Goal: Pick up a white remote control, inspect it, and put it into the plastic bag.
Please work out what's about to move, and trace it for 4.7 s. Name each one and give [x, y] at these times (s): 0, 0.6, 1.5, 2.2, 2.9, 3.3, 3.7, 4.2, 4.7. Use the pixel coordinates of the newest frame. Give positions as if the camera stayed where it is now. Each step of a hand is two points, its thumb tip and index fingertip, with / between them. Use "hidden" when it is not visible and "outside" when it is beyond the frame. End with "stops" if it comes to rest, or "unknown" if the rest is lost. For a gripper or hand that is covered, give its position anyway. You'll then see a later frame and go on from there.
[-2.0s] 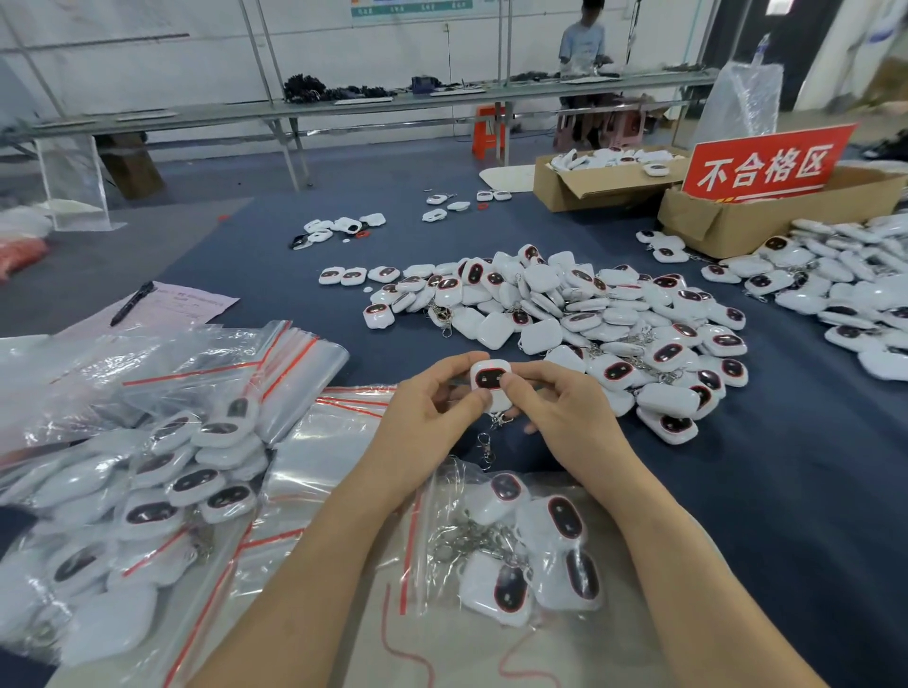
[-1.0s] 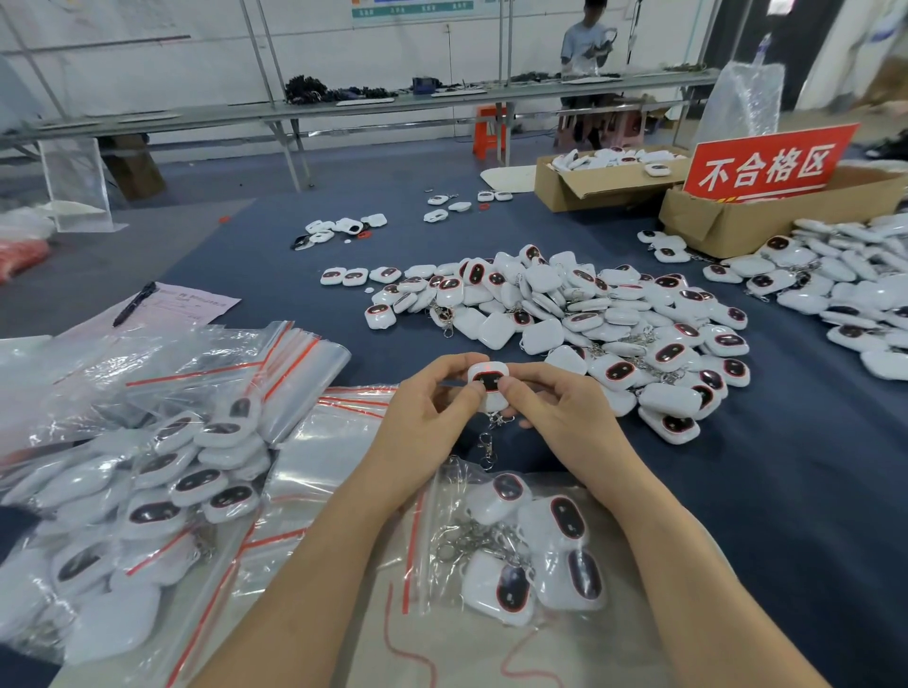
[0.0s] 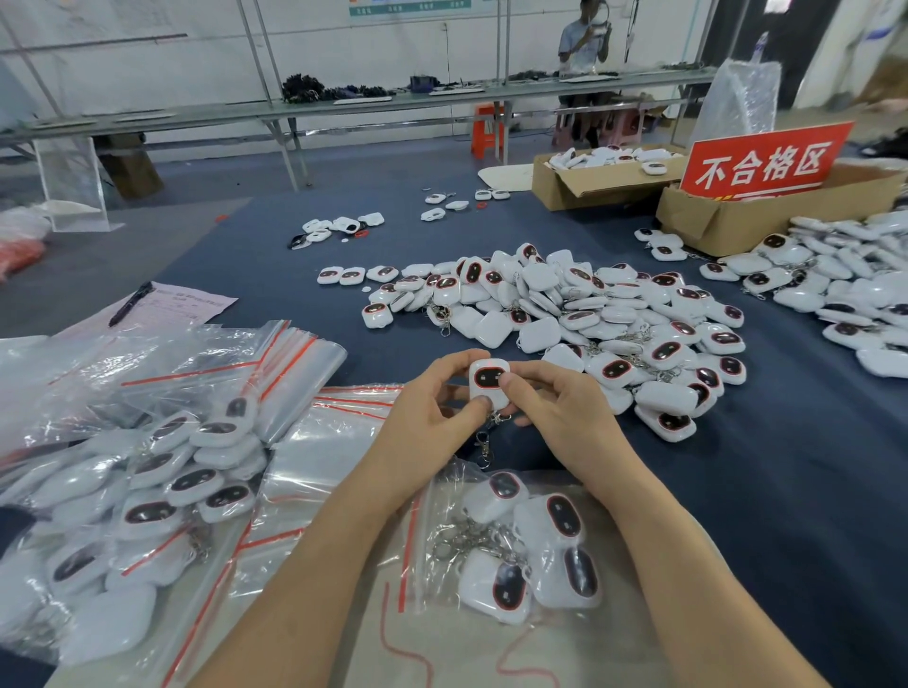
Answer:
white keychain remote: [490, 382] [485, 384] [492, 367] [860, 25] hidden hidden hidden hidden hidden
white keychain remote: [492, 329] [492, 329] [492, 329] [492, 329] [492, 329] [506, 332] [484, 384] [480, 361] [483, 371]
left hand: [488, 398]/[490, 354] [484, 397]/[490, 359] [490, 382]/[495, 356] [781, 36]/[769, 52] [453, 375]/[455, 361] [515, 343]/[501, 316] [479, 357]/[495, 372] [471, 360]/[484, 347] [479, 368]/[488, 365]
right hand: [501, 376]/[494, 368] [499, 382]/[488, 372] [507, 366]/[500, 357] [784, 258]/[759, 257] [534, 346]/[510, 332] [545, 364]/[523, 353] [494, 362]/[485, 344] [491, 364]/[488, 360] [493, 367]/[482, 354]

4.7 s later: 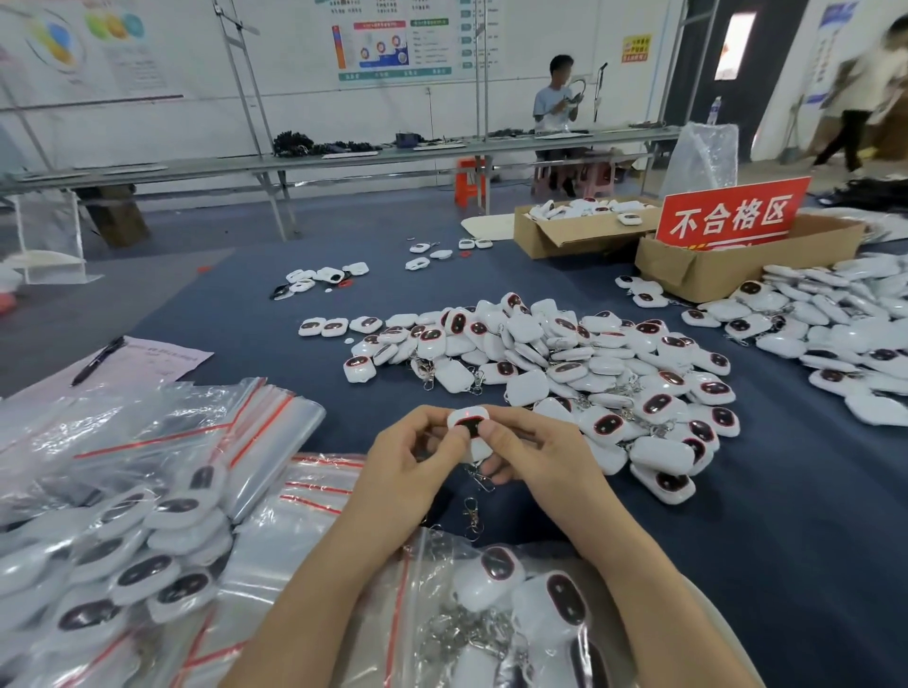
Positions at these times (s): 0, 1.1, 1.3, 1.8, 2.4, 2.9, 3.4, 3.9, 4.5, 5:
white keychain remote: [470, 431] [471, 431] [468, 432] [467, 428] [433, 429] [439, 406] [389, 363] [376, 615] [513, 643] [539, 667]
clear zip bag with red seal: [504, 620] [504, 620] [504, 620] [504, 620] [504, 620] [504, 620] [504, 620] [517, 641] [540, 651] [535, 652]
left hand: [465, 429]/[475, 425] [471, 442]/[479, 418] [469, 443]/[476, 420] [466, 440]/[473, 414] [448, 438]/[436, 427] [445, 419]/[454, 396] [373, 374]/[379, 345] [356, 597]/[365, 615] [421, 673]/[461, 664] [348, 623]/[412, 614]
right hand: [481, 427]/[468, 414] [479, 422]/[468, 409] [478, 428]/[468, 418] [481, 428]/[470, 414] [476, 437]/[464, 419] [484, 434]/[467, 419] [489, 429]/[468, 416] [444, 513]/[385, 519] [414, 545]/[394, 566] [496, 452]/[466, 446]

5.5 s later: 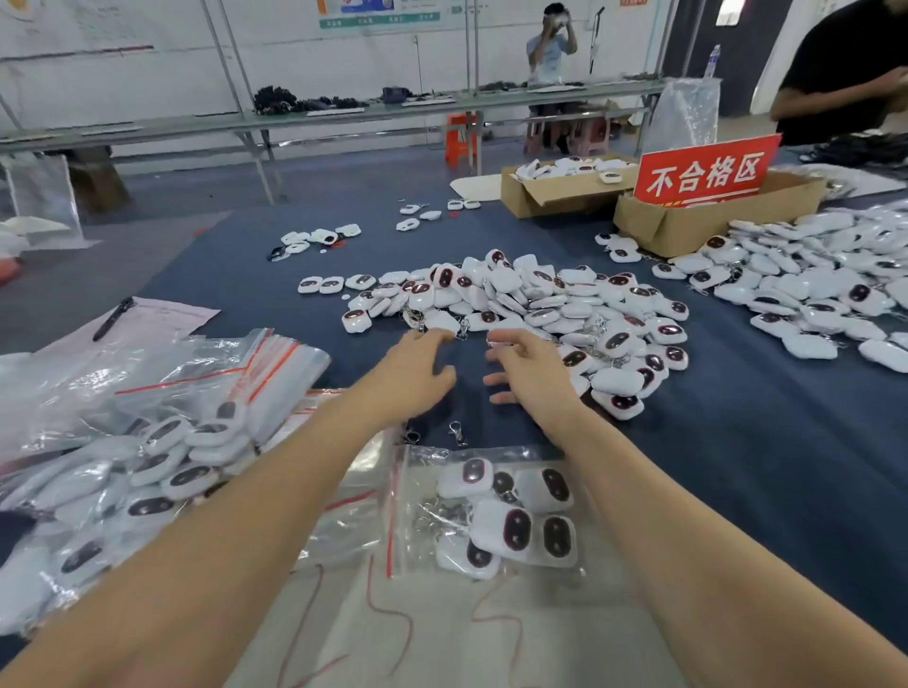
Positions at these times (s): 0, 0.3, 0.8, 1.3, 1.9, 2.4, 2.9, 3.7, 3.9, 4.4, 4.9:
white keychain remote: [441, 322] [449, 325] [459, 330] [457, 357] [463, 363] [470, 361] [466, 361] [462, 354] [449, 337] [365, 472] [421, 505]
left hand: [451, 367]/[449, 333] [487, 351]/[478, 323] [455, 340]/[458, 331] [455, 355]/[460, 343] [455, 354]/[466, 355] [465, 356]/[472, 350] [466, 371]/[469, 349] [462, 365]/[462, 345] [446, 343]/[453, 327] [350, 465]/[365, 472] [404, 517]/[424, 502]
right hand: [504, 346]/[488, 334] [518, 346]/[505, 324] [506, 358]/[484, 345] [466, 359]/[457, 351] [469, 360]/[462, 339] [475, 358]/[465, 343] [475, 360]/[464, 342] [475, 361]/[465, 338] [488, 348]/[474, 331] [535, 417]/[509, 392] [556, 424]/[521, 404]

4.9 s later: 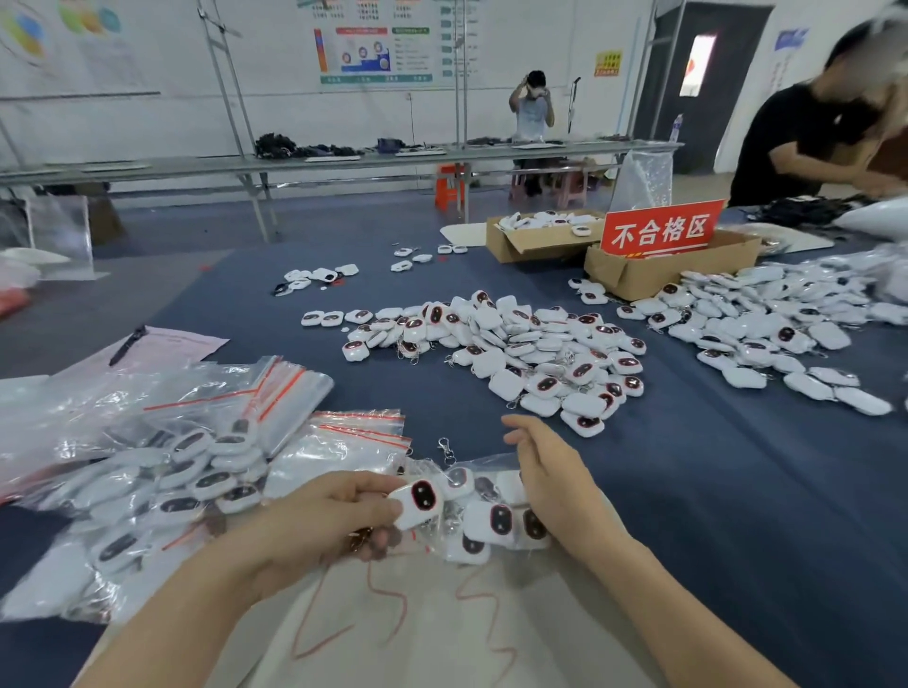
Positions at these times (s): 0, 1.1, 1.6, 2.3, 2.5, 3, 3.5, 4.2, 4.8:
white keychain remote: [414, 504] [455, 484] stops
white keychain remote: [488, 363] [488, 363] [483, 366] [477, 370] [475, 372] [454, 400] [457, 401] [455, 400] [437, 402]
left hand: [401, 510]/[418, 499] [417, 502]/[428, 504] [366, 485]/[417, 488] [489, 357]/[483, 362] [476, 360]/[487, 357] [449, 391]/[458, 383] [450, 396]/[462, 382] [455, 404]/[461, 378] [447, 406]/[436, 397]
right hand: [529, 437]/[500, 420] [409, 455]/[399, 461] [447, 381]/[431, 381] [532, 387]/[520, 375] [513, 371]/[506, 363] [462, 389]/[452, 378] [463, 388]/[457, 382] [462, 388]/[455, 380] [460, 389]/[454, 366]

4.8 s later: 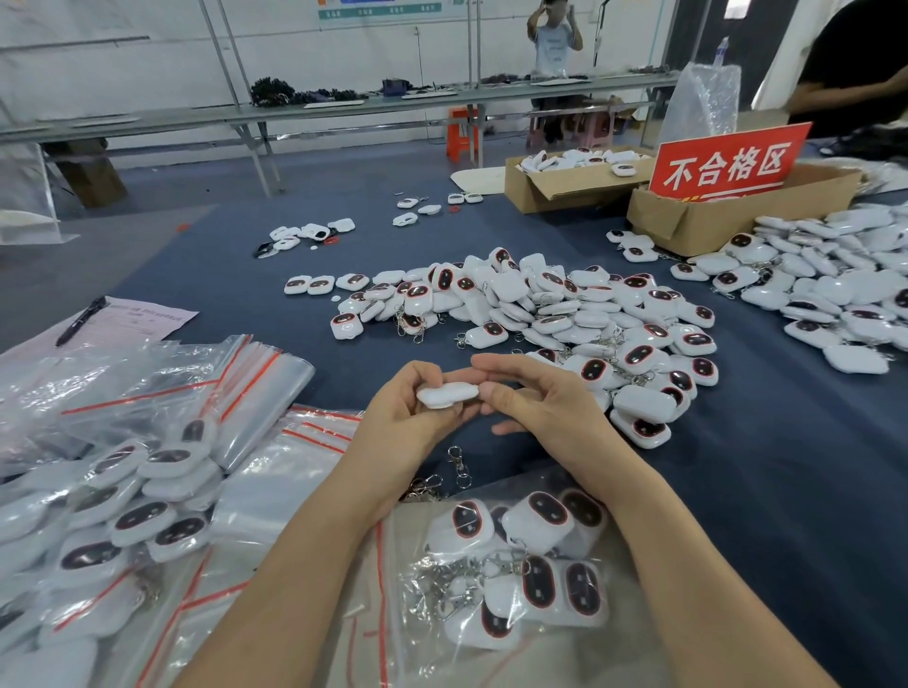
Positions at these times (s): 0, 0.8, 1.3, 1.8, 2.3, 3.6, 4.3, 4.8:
white keychain remote: [447, 394] [426, 354] [320, 563] [487, 612] [478, 583] [472, 592] stops
white keychain remote: hidden hidden hidden hidden hidden hidden [436, 322] [427, 375]
white keychain remote: [537, 372] [537, 372] [537, 372] [537, 372] [537, 372] [522, 363] [514, 373] [510, 368]
clear zip bag with red seal: [498, 570] [498, 570] [492, 575] [522, 588] [514, 566] [485, 560] stops
left hand: [459, 405]/[444, 394] [418, 361]/[448, 363] [299, 540]/[330, 559] [410, 596]/[458, 603] [402, 540]/[441, 561] [480, 348]/[452, 311] [440, 323]/[420, 316] [414, 357]/[419, 367]
right hand: [476, 385]/[469, 354] [481, 375]/[471, 360] [406, 506]/[382, 545] [399, 479]/[375, 525] [407, 478]/[376, 514] [517, 368]/[513, 326] [496, 374]/[498, 363] [501, 365]/[497, 336]

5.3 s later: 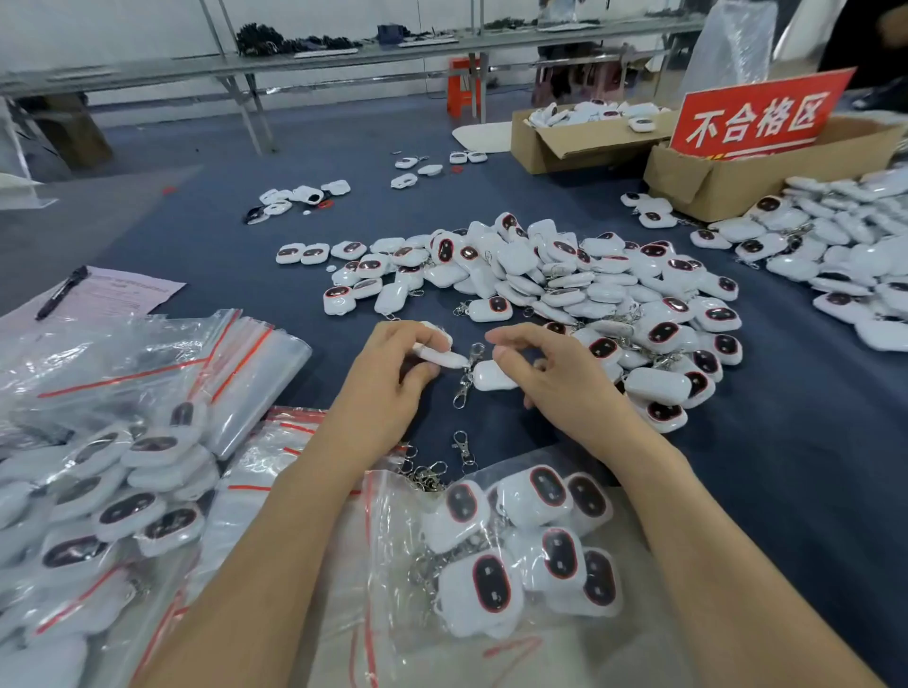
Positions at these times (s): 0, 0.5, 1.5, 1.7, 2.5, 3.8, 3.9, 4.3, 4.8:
white keychain remote: [441, 355] [473, 366] [475, 359] [474, 357] [472, 355] [429, 324] [408, 305] [308, 445] [415, 555]
left hand: [431, 363]/[450, 346] [446, 351]/[466, 329] [466, 361]/[479, 343] [468, 361]/[481, 344] [468, 362]/[485, 336] [440, 334]/[434, 326] [416, 311]/[422, 308] [293, 438]/[292, 485] [373, 559]/[369, 585]
right hand: [500, 349]/[488, 337] [479, 353]/[472, 342] [482, 353]/[478, 347] [481, 353]/[476, 345] [479, 351]/[474, 345] [468, 353]/[457, 350] [472, 344]/[460, 347] [407, 439]/[346, 464] [388, 479]/[354, 506]

